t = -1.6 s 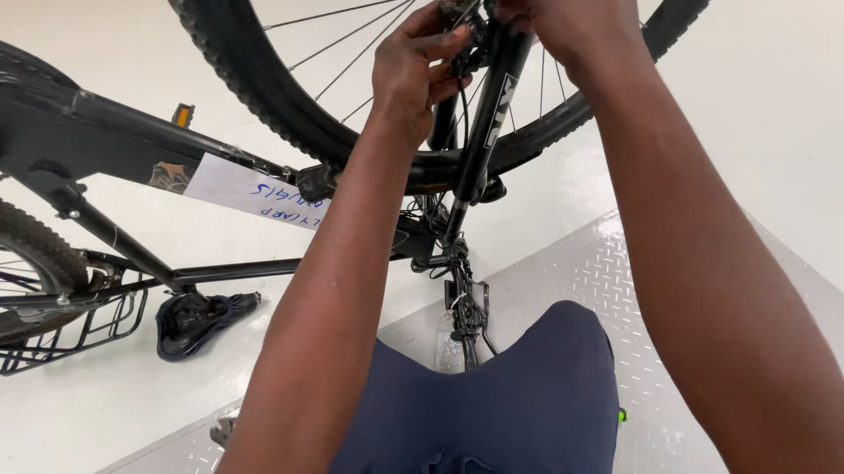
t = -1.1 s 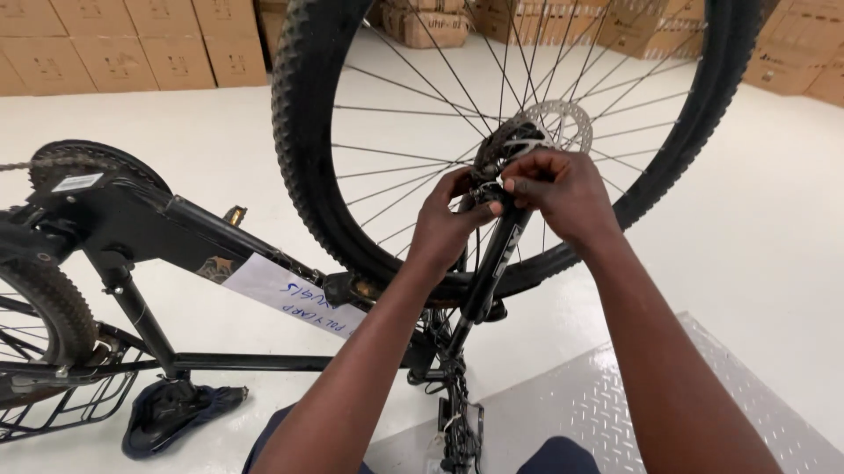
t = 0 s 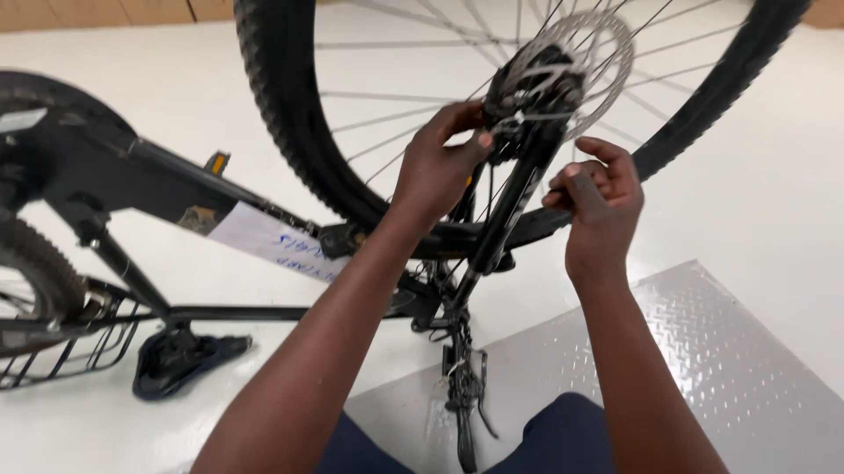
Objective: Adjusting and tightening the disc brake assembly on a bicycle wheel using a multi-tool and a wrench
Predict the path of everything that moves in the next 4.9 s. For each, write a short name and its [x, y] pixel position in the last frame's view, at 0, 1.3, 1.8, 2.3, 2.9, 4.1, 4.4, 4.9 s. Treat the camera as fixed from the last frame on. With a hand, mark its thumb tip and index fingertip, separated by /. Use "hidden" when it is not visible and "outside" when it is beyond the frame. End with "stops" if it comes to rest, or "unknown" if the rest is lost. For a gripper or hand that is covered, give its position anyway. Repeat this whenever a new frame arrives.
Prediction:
silver folding multi-tool: hidden outside hidden hidden hidden hidden [462, 207] [443, 179]
left hand: [489, 128]/[480, 101] outside unknown
right hand: [570, 165]/[580, 145] [451, 380]/[450, 373] [458, 391]/[457, 380] [445, 337]/[441, 317] [494, 211]/[470, 188] [527, 162]/[533, 168] [536, 165]/[537, 168] [537, 166]/[539, 164]

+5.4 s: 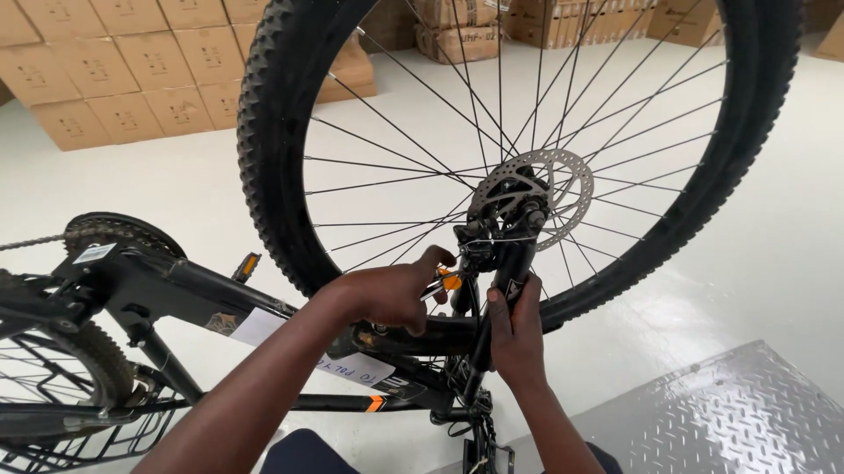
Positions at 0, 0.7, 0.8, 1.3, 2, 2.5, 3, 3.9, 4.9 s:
silver folding multi-tool: [422, 295] [418, 287] [414, 289] [416, 291] [413, 292] [406, 299] [408, 307] [417, 292] [403, 291]
left hand: [416, 331]/[447, 269] [452, 284]/[438, 284] [451, 269]/[431, 270] [418, 293]/[428, 265] [391, 310]/[403, 282] [414, 279]/[409, 314] [413, 314]/[397, 323] [409, 302]/[411, 284] [409, 275]/[404, 304]
right hand: [495, 291]/[503, 281] [433, 315]/[423, 305] [431, 301]/[422, 278] [421, 293]/[420, 276] [427, 288]/[425, 265] [428, 285]/[422, 280] [426, 282]/[430, 294] [437, 297]/[438, 268] [422, 294]/[423, 271]

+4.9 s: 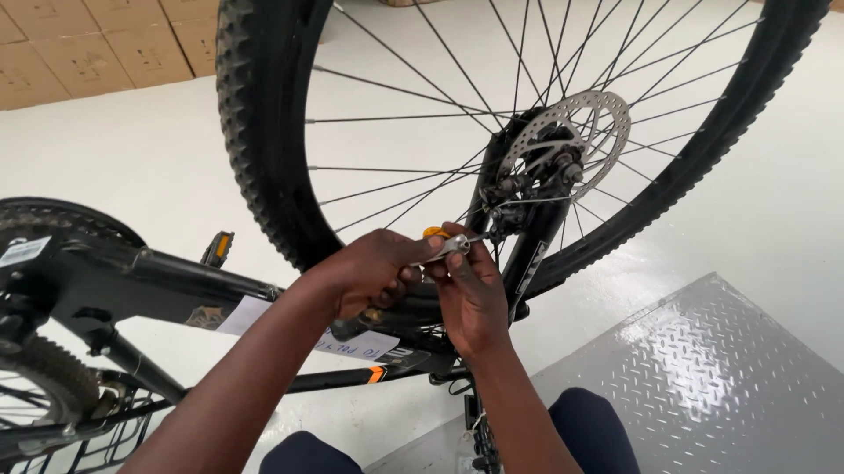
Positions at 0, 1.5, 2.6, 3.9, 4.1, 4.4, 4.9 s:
left hand: [442, 236]/[435, 268] [408, 239]/[415, 261] [414, 237]/[415, 267] [411, 235]/[413, 248] [421, 272]/[402, 249] [412, 242]/[420, 275] [409, 265]/[395, 263]
right hand: [455, 255]/[448, 230] [449, 257]/[446, 231] [450, 252]/[442, 237] [446, 250]/[440, 235] [446, 242]/[441, 244] [451, 262]/[439, 230] [442, 251]/[447, 249]

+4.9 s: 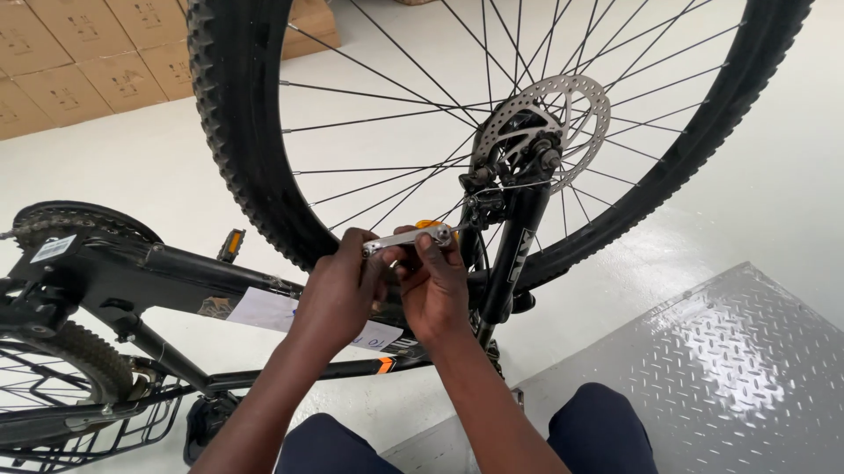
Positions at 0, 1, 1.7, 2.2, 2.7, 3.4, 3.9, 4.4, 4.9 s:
left hand: [386, 249]/[376, 249] [384, 234]/[393, 256] [380, 230]/[387, 264] [397, 251]/[383, 253] [392, 221]/[385, 238] [406, 268]/[379, 233] [390, 218]/[381, 228] [381, 225]/[386, 247] [382, 233]/[388, 241]
right hand: [423, 237]/[428, 235] [432, 236]/[425, 225] [430, 235]/[429, 216] [434, 221]/[427, 249] [427, 227]/[430, 229] [435, 235]/[423, 235] [433, 234]/[424, 224] [456, 227]/[445, 208] [475, 232]/[471, 220]

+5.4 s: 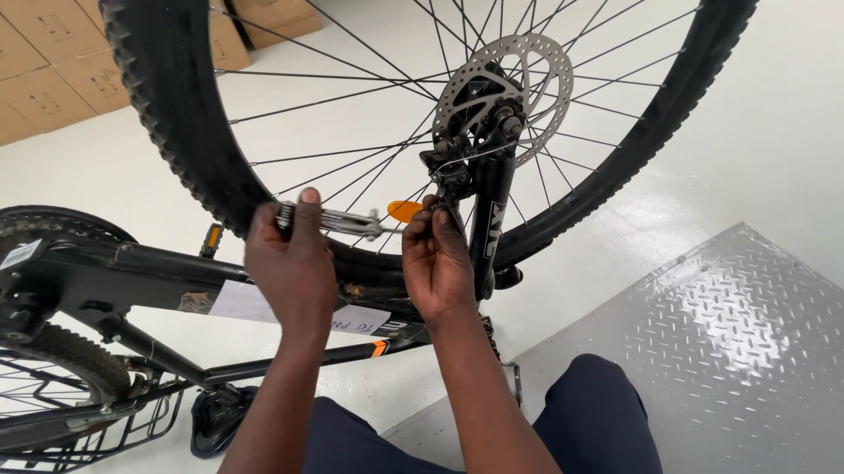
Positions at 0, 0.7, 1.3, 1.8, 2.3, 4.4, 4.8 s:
silver folding multi-tool: [334, 221] [322, 271] [308, 323] [256, 378] outside hidden [283, 358]
small brake caliper bolt: [439, 204] [434, 203] [476, 329] [528, 363] hidden hidden hidden
left hand: [310, 192]/[312, 218] [307, 224]/[317, 237] [300, 282]/[309, 291] [253, 336]/[251, 339] outside unknown
right hand: [439, 215]/[443, 201] [437, 216]/[435, 204] [490, 336]/[485, 319] [525, 345]/[522, 343] [458, 378]/[453, 379] [420, 390]/[426, 395] [379, 366]/[369, 347]

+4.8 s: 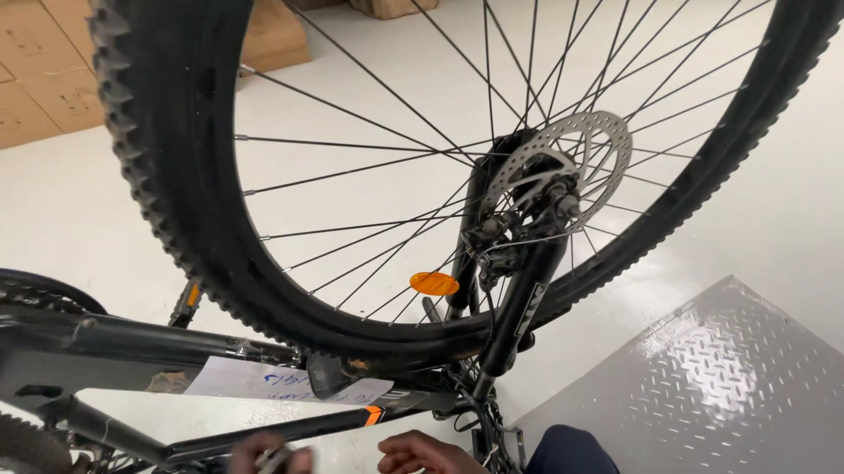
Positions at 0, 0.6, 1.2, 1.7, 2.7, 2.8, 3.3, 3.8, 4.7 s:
silver folding multi-tool: [272, 461] [455, 350] [445, 377] [473, 348] [397, 240] [396, 232] [438, 240] [441, 239] [447, 237]
left hand: [305, 448]/[281, 443] [433, 316]/[426, 287] [450, 401]/[453, 360] [493, 364]/[489, 312] [432, 251]/[457, 231] [427, 249]/[460, 232] [437, 253]/[474, 236] [443, 261]/[466, 248] [456, 247]/[447, 231]
right hand: outside/[379, 446] [486, 428]/[480, 366] [542, 317]/[509, 334] [511, 294]/[493, 301] [537, 280]/[540, 261] [539, 281]/[540, 262] [546, 285]/[538, 267] [530, 291]/[526, 285] [520, 299]/[520, 288]

